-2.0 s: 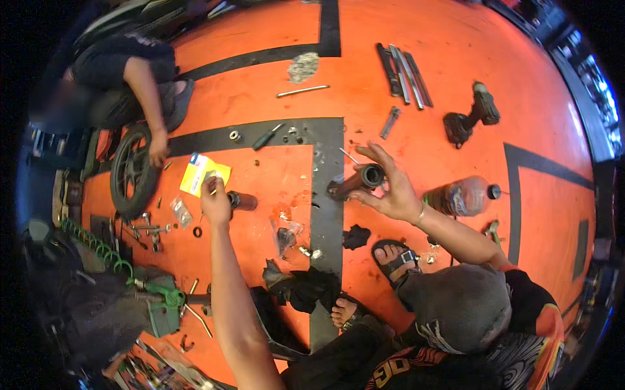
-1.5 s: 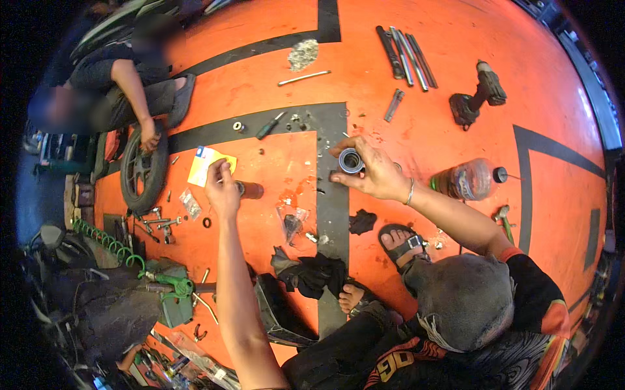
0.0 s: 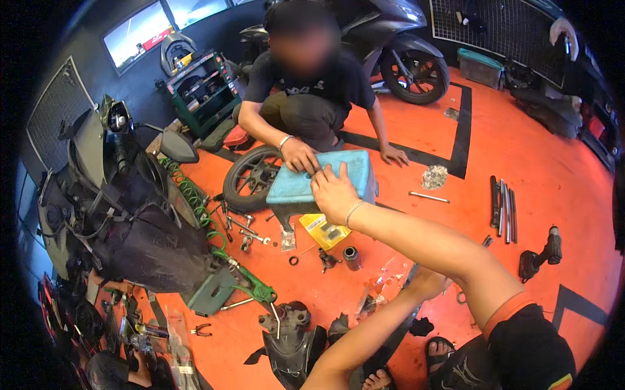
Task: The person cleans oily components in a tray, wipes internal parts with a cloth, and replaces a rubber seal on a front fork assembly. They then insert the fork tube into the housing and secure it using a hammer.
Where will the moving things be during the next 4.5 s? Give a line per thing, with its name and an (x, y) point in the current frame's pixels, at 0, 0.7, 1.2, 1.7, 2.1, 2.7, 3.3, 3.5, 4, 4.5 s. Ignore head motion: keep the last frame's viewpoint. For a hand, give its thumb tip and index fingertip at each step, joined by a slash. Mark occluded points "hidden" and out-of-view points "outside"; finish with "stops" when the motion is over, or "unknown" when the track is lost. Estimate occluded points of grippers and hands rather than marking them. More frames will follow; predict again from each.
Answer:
dark fork housing tube: hidden (448, 269) (445, 263) (435, 281) (441, 275) (446, 272) (436, 293) (432, 299) (416, 301) (424, 287)
teal plastic stool: (320, 181) (414, 85) outside outside outside hidden hidden hidden hidden hidden
plastic bottle of dark liquid: (511, 314) (511, 314) (511, 314) (511, 314) (511, 314) (511, 314) (511, 314) (511, 314) (509, 308) (524, 258)
left hand: (454, 277)/(453, 265) (458, 268)/(455, 255) (457, 270)/(454, 254) (435, 270)/(428, 266) (440, 267)/(435, 261) (455, 275)/(446, 269) (447, 298)/(438, 289) (446, 298)/(433, 290) (425, 287)/(412, 285) (428, 285)/(421, 278)
right hand: (325, 200)/(317, 177) (484, 130)/(461, 58) unknown

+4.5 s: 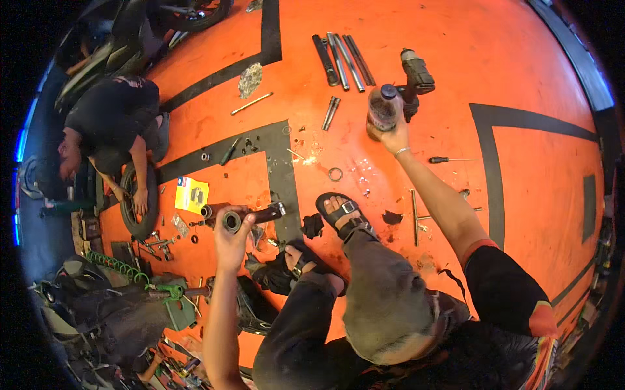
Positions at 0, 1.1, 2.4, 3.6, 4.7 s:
dark fork housing tube: (253, 216) (266, 201) (245, 198) (290, 192) (295, 206)
green-handled ball-peen hammer: (475, 222) (475, 222) (469, 203) (371, 165) (371, 165)
left hand: (254, 213)/(245, 209) (278, 201)/(265, 196) (256, 192)/(247, 190) (289, 198)/(275, 184) (218, 162)/(212, 162)
right hand: (371, 125)/(391, 102) (378, 270)/(380, 251) (466, 210)/(472, 206) (296, 205)/(285, 184) (303, 215)/(286, 197)

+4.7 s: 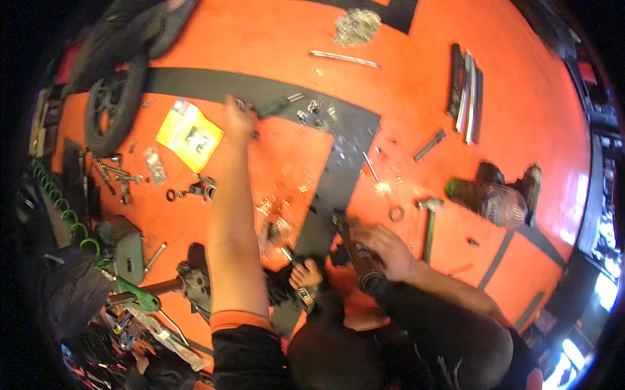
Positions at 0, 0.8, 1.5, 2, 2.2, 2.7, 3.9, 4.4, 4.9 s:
dark fork housing tube: (358, 253) (357, 258) (355, 251) (342, 257) (349, 269) (366, 260) (368, 265) (333, 263) (331, 264)
green-handled ball-peen hammer: (430, 223) (430, 223) (430, 223) (430, 223) (430, 223) (439, 219) (457, 287) (471, 291) (443, 283)
large steel socket: (241, 104) (367, 304) (379, 285) (368, 274) (367, 273) (386, 278) (378, 280) (384, 277) (376, 282)
left hand: (247, 103)/(238, 99) (375, 284)/(371, 268) (387, 276)/(376, 252) (381, 269)/(360, 236) (381, 267)/(363, 235) (404, 269)/(385, 245) (403, 273)/(389, 253) (410, 275)/(394, 247) (410, 280)/(390, 249)
right hand: (361, 264)/(354, 238) (347, 253)/(348, 229) (356, 247)/(352, 221) (354, 247)/(353, 217) (373, 241)/(382, 213) (432, 229)/(437, 224) (447, 317)/(457, 302) (452, 322)/(453, 296) (439, 318)/(447, 299)

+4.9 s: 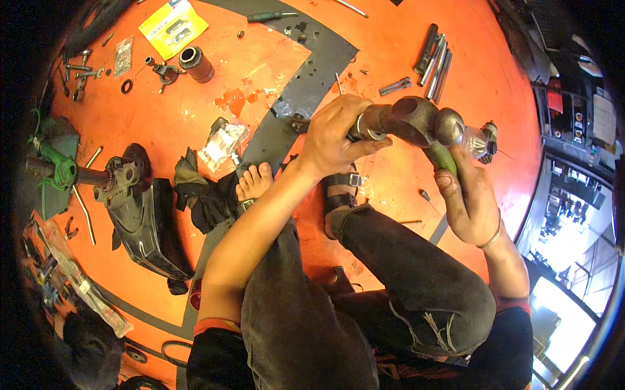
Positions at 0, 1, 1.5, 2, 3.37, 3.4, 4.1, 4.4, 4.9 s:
dark fork housing tube: (305, 125) (299, 128) (302, 125) (298, 125) (342, 127) (345, 126) (348, 129) (343, 131) (351, 129)
green-handled ball-peen hammer: (433, 142) (439, 147) (447, 143) (453, 115) (486, 152) (497, 161) (508, 173) (520, 146) (432, 148)
left hand: (393, 149)/(374, 108) (394, 152)/(384, 105) (388, 143)/(378, 108) (387, 143)/(372, 107) (378, 137)/(364, 105) (380, 137)/(367, 104) (379, 137)/(368, 109) (376, 136)/(369, 109) (382, 139)/(378, 110)
right hand: (438, 174)/(440, 159) (442, 180)/(440, 155) (462, 177)/(458, 156) (464, 159)/(458, 148) (467, 187)/(460, 160) (460, 187)/(455, 163) (468, 193)/(467, 169) (482, 183)/(471, 162) (449, 184)/(451, 161)

